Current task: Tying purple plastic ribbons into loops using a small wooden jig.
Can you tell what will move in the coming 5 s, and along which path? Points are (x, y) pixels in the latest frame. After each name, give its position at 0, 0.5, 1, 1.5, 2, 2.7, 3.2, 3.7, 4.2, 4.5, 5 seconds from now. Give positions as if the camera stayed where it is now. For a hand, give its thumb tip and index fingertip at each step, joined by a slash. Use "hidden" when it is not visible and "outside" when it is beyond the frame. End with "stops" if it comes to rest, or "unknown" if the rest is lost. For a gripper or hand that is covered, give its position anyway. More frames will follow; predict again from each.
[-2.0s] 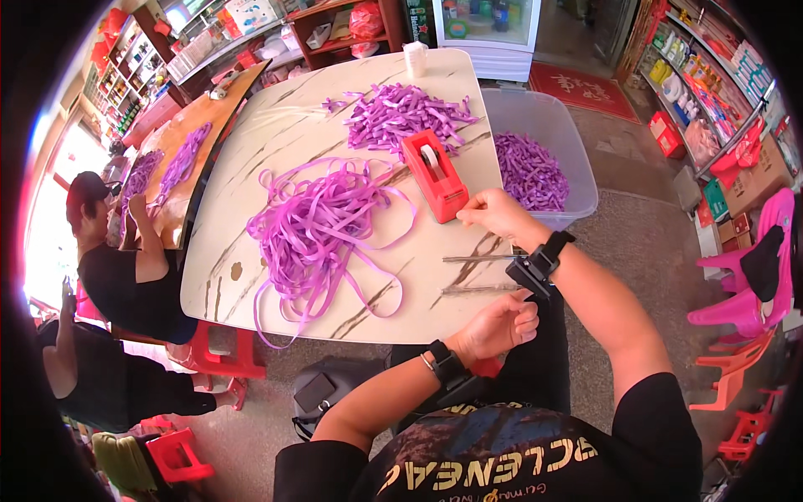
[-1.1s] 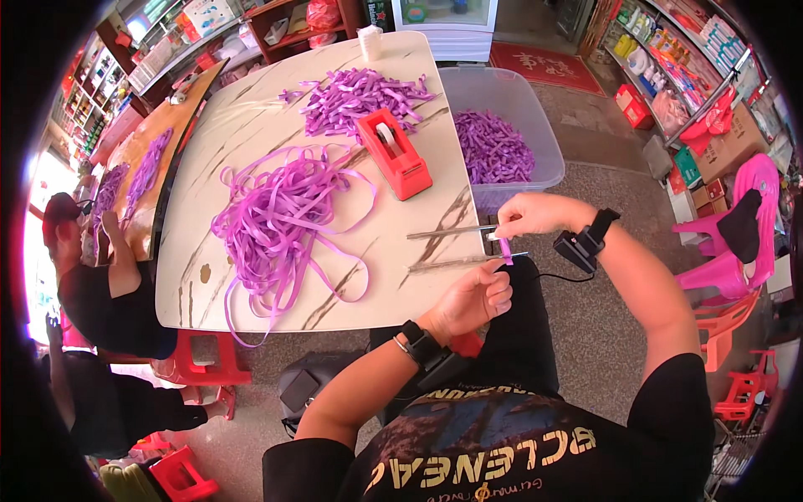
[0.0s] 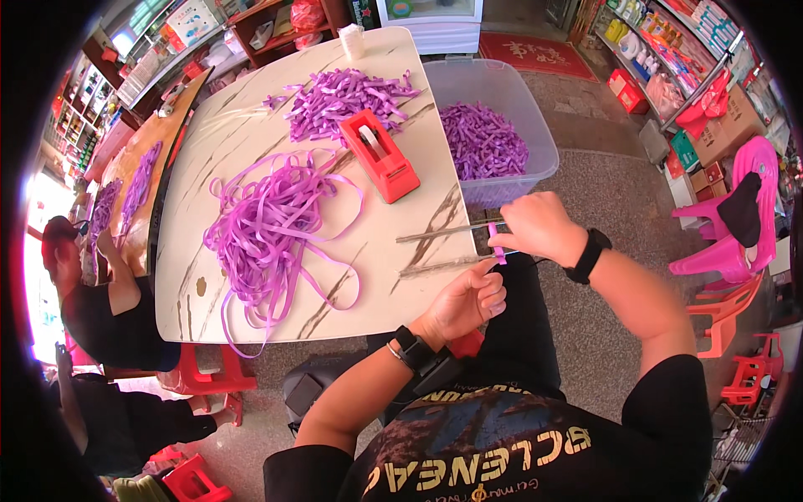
right hand: (499, 244)/(520, 226) (490, 247)/(482, 248) (479, 245)/(469, 246) (494, 238)/(494, 247) (511, 221)/(497, 240) (504, 237)/(498, 240) (482, 246)/(479, 254) (481, 245)/(477, 256) (514, 229)/(510, 242) (498, 235)/(507, 239) (489, 244)/(485, 247)

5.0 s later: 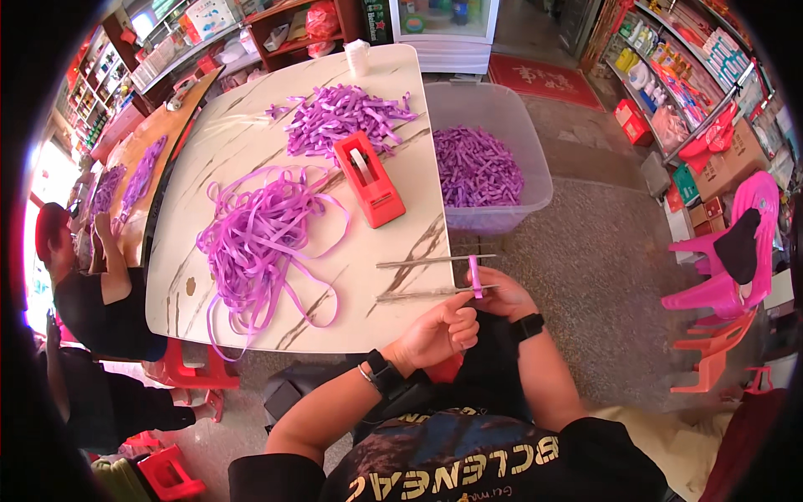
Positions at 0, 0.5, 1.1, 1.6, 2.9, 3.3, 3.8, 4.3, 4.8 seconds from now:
purple ribbon: (476, 276) (478, 275) (483, 275) (525, 301) hidden hidden hidden hidden hidden
purple ribbon: hidden hidden hidden hidden hidden (250, 152) (338, 272) (400, 283) (508, 344)
left hand: (461, 317)/(480, 295) (462, 314)/(473, 302) (463, 300)/(484, 299) (490, 306)/(504, 273) (325, 259)/(321, 249) (235, 93)/(254, 103) (352, 208)/(369, 224) (248, 260)/(261, 264) (420, 324)/(435, 281)
right hand: (474, 273)/(470, 275) (469, 271)/(459, 273) (491, 260)/(480, 266) (528, 290)/(508, 270) (427, 320)/(416, 310) (426, 317)/(415, 309) (429, 272)/(442, 180) (558, 319)/(536, 336) (555, 357)/(527, 334)

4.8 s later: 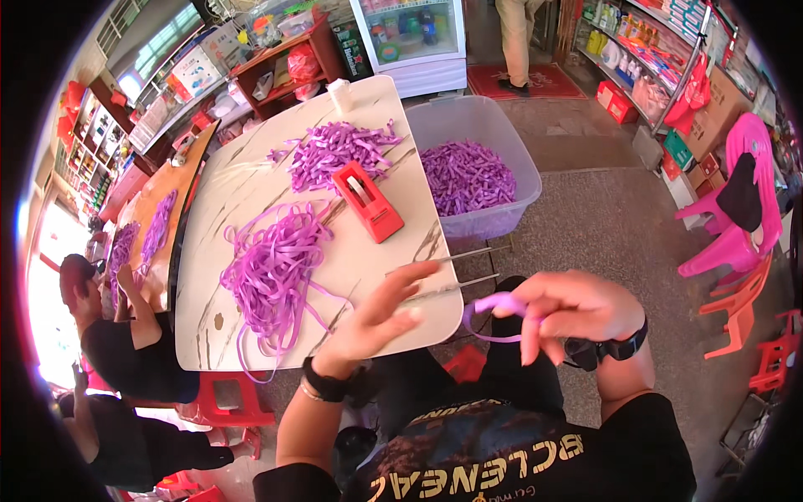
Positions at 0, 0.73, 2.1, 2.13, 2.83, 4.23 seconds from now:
purple ribbon: (496, 311) (495, 317) (494, 291) (498, 288) (508, 304) (477, 253)
left hand: (422, 314)/(430, 275) (477, 319)/(483, 317) (466, 227)/(488, 245) (460, 225)/(482, 245) (422, 326)/(427, 341) (456, 244)/(457, 239)
right hand: (543, 316)/(511, 299) (522, 302)/(512, 300) (514, 363)/(509, 360) (519, 361)/(515, 357) (587, 287)/(584, 274) (493, 259)/(484, 263)

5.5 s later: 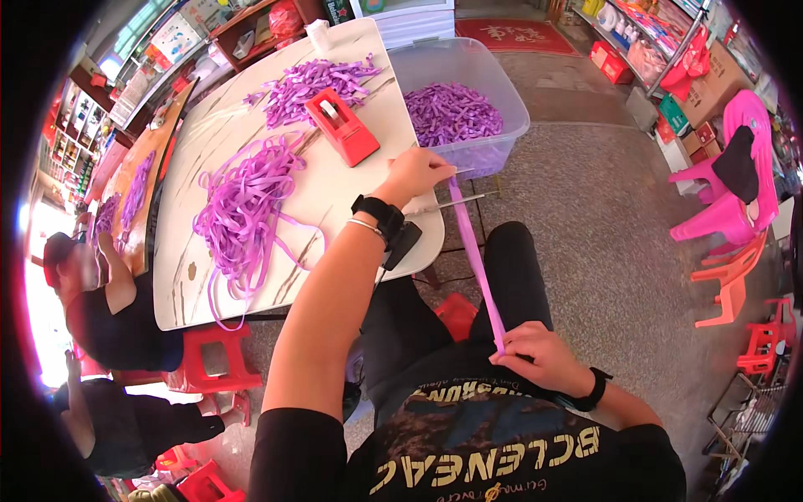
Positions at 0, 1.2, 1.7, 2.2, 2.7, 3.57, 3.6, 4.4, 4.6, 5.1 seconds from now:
purple ribbon: (477, 261) (486, 143) (443, 160) (457, 214) (471, 234) (456, 182) (458, 184) (457, 199) stops
left hand: (453, 172)/(447, 174) (453, 179)/(445, 184) (438, 168)/(433, 171) (449, 183)/(443, 180) (450, 181)/(441, 180) (441, 165)/(436, 169) (442, 167)/(438, 168) (452, 180)/(441, 183) (452, 181)/(444, 184) (448, 219)/(462, 232)
right hand: (501, 362)/(499, 360) (515, 67)/(486, 81) (422, 94)/(414, 105) (449, 198)/(448, 209) (497, 292)/(484, 301) (450, 149)/(440, 159) (450, 154)/(441, 164) (465, 217)/(462, 220) (467, 218)/(465, 217) (466, 217)/(462, 223)

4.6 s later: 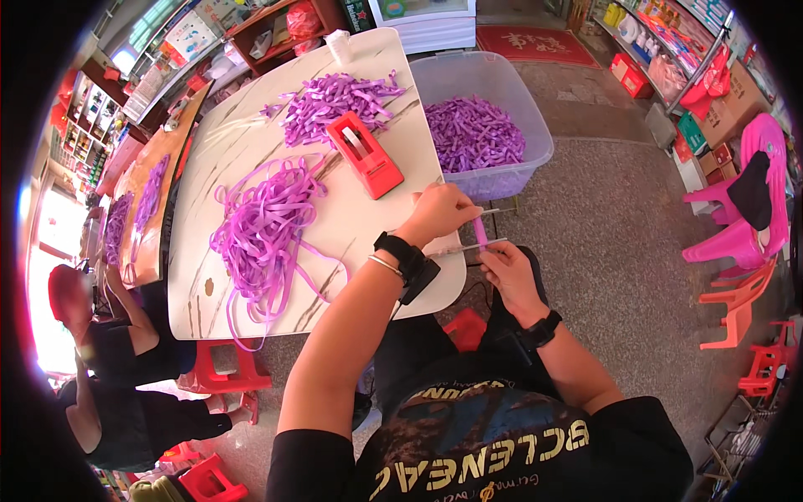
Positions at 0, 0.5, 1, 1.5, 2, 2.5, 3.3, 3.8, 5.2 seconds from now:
purple ribbon: (481, 232) (482, 230) (482, 229) (483, 239) (482, 236) (487, 250) (486, 242) (484, 234) (480, 235)
left hand: (474, 214)/(466, 216) (471, 262)/(482, 270) (455, 241)/(485, 256) (440, 240)/(482, 257) (434, 237)/(483, 257) (436, 239)/(485, 257) (427, 236)/(487, 254) stops
right hand: (487, 253)/(484, 251) (486, 254)/(482, 258) (494, 252)/(491, 261) (382, 152)/(389, 155) (369, 155)/(376, 160) (397, 187)/(408, 186) (481, 232)/(490, 229) (489, 233)/(500, 220) (481, 229)/(485, 237)

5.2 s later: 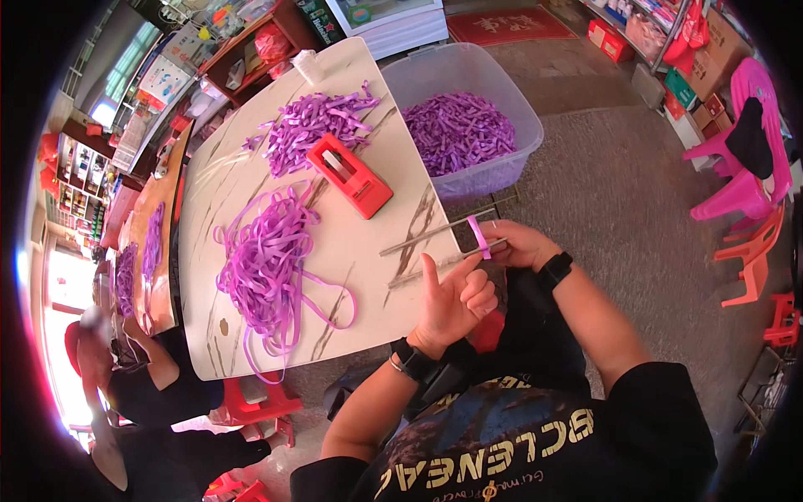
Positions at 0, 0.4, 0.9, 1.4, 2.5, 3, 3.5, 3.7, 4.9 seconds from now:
purple ribbon: (479, 237) (479, 237) (483, 238) (482, 237) (480, 238) (481, 237) (480, 237) (482, 237) (535, 216)
left hand: (424, 252)/(488, 255) (425, 250)/(490, 253) (427, 251)/(487, 260) (426, 252)/(494, 252) (428, 252)/(494, 252) (430, 250)/(492, 255) (427, 251)/(492, 253) (428, 251)/(494, 252) (456, 253)/(504, 258)
right hand: (480, 229)/(486, 237) (491, 216)/(484, 234) (487, 226)/(485, 237) (489, 232)/(485, 239) (483, 232)/(478, 243) (478, 229)/(494, 230) (487, 228)/(490, 236) (486, 227)/(485, 236) (529, 203)/(520, 213)

